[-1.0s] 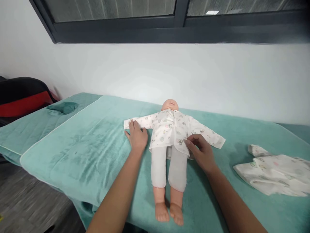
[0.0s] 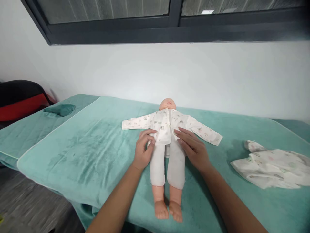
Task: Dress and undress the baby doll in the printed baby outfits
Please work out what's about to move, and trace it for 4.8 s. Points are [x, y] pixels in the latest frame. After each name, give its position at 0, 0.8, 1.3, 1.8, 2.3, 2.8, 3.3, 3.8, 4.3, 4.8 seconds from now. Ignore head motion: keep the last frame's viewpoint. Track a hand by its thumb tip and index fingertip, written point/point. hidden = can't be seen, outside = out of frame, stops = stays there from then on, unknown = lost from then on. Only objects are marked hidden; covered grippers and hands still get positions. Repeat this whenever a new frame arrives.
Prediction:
printed baby pants: [272, 167] [272, 167] [296, 172] [262, 181] [204, 186] [224, 197] hidden hidden hidden hidden
left hand: [154, 141]/[155, 146] [150, 134]/[153, 133] [148, 157]/[152, 155] [164, 171]/[156, 151] [159, 180]/[161, 167] [184, 219]/[192, 202] unknown
right hand: [181, 142]/[175, 134] [190, 137]/[189, 135] [258, 173]/[260, 165] [309, 169]/[279, 153] [240, 180]/[249, 168] [205, 212]/[196, 205] unknown

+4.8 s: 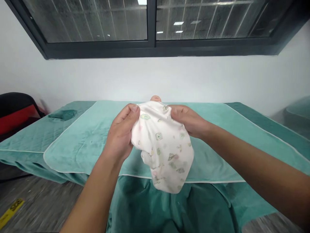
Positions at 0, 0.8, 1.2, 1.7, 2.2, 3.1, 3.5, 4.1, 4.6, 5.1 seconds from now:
printed baby pants: [164, 145] [157, 151] [159, 157] [159, 161] [163, 148] [166, 133] [164, 133] [163, 127] [163, 124] [162, 123]
left hand: [141, 106]/[142, 116] [156, 126]/[157, 124] [163, 150]/[164, 143] [167, 144]/[165, 147] [170, 134]/[170, 132] [164, 120]/[164, 118] [160, 117]/[162, 115] [159, 119]/[158, 117] [160, 117]/[159, 119] [161, 109]/[157, 112]
right hand: [166, 117]/[166, 125] [160, 135]/[155, 136] [169, 136]/[162, 137] [170, 146]/[168, 145] [175, 132]/[172, 129] [172, 117]/[169, 116] [172, 115]/[171, 116] [159, 118]/[161, 120] [165, 113]/[163, 115] [158, 121]/[162, 123]

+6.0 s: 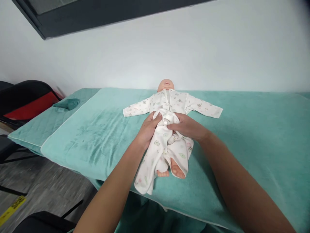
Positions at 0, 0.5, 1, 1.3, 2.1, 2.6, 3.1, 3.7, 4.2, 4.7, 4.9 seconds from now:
printed baby pants: [165, 148] [168, 147] [170, 145] [172, 153] [171, 165] [170, 162] [168, 154] [169, 156] [163, 153] [163, 155] [167, 155]
left hand: [165, 113]/[166, 115] [168, 116]/[170, 116] [170, 122]/[171, 122] [164, 138]/[163, 136] [152, 170]/[154, 172] [148, 146]/[150, 153] [152, 115]/[150, 123] [154, 148]/[151, 157] [148, 128]/[145, 136] [147, 132]/[147, 137] [148, 145]/[150, 147]
right hand: [168, 126]/[165, 123] [166, 131]/[160, 122] [165, 126]/[160, 119] [165, 137]/[162, 135] [167, 147]/[167, 148] [168, 139]/[168, 139] [167, 135]/[169, 135] [164, 134]/[168, 136] [166, 135]/[164, 136] [162, 142]/[159, 129] [165, 141]/[159, 131]

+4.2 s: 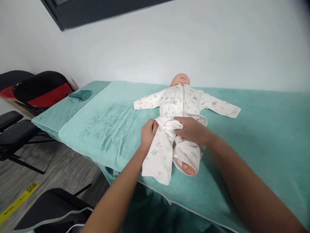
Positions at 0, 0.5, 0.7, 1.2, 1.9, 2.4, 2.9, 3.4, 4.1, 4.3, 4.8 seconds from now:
printed baby pants: [173, 147] [173, 148] [177, 149] [179, 148] [178, 139] [177, 141] [177, 141] [179, 140] [176, 133] [177, 128] [176, 129]
left hand: [158, 121]/[154, 129] [157, 125]/[157, 131] [158, 138]/[158, 140] [163, 144]/[165, 151] [156, 124]/[157, 127] [175, 122]/[178, 108] [146, 103]/[147, 107] [157, 119]/[157, 118] [163, 109]/[160, 111] [165, 94]/[163, 97] [163, 104]/[163, 104]
right hand: [177, 130]/[175, 131] [172, 136]/[169, 123] [176, 136]/[169, 126] [178, 130]/[179, 131] [176, 124]/[178, 121] [181, 114]/[189, 109] [204, 98]/[206, 110] [211, 111]/[215, 116] [196, 114]/[201, 117] [195, 97]/[200, 100] [192, 99]/[195, 106]

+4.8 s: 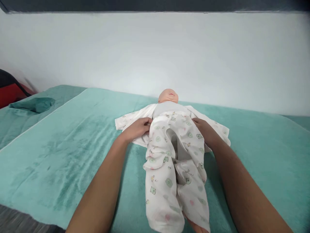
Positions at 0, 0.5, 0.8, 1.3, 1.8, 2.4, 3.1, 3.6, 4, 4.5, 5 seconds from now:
baby doll: [173, 135] [175, 134] [176, 134] [177, 135] [179, 132] [173, 137] [173, 137] [172, 137] [173, 134] stops
printed baby pants: [175, 165] [178, 166] [180, 168] [181, 170] [184, 168] [175, 170] [175, 170] [174, 170] [175, 162] stops
left hand: [156, 128]/[155, 128] [156, 137]/[157, 131] [158, 132]/[156, 129] [159, 133]/[157, 130] [157, 126]/[152, 126] [159, 121]/[158, 122] [159, 121]/[157, 124] [158, 121]/[154, 123] [155, 107]/[153, 109] [155, 110]/[155, 114] [157, 107]/[156, 110]
right hand: [187, 121]/[189, 128] [188, 130]/[184, 127] [188, 131]/[186, 124] [188, 136]/[185, 132] [188, 127]/[185, 126] [191, 126]/[193, 120] [188, 118]/[188, 119] [185, 119]/[188, 121] [184, 109]/[188, 112] [180, 110]/[180, 113] [184, 108]/[188, 114]

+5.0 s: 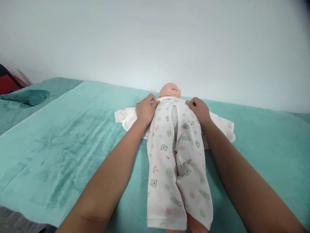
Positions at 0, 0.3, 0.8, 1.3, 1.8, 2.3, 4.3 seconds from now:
baby doll: [174, 129] [174, 129] [174, 128] [178, 126] [181, 125] stops
printed baby pants: [177, 157] [177, 157] [176, 154] [182, 152] [188, 154] [187, 155] [185, 154]
left hand: [158, 101]/[157, 104] [158, 106]/[164, 102] [152, 118]/[156, 118] [162, 123]/[160, 119] [165, 121]/[164, 118] [163, 119]/[162, 115] [166, 118]/[164, 118]
right hand: [187, 103]/[191, 108] [188, 107]/[186, 105] [192, 120]/[189, 122] [190, 125]/[187, 122] [191, 122]/[188, 121] [190, 122]/[189, 121] [188, 117]/[185, 119]

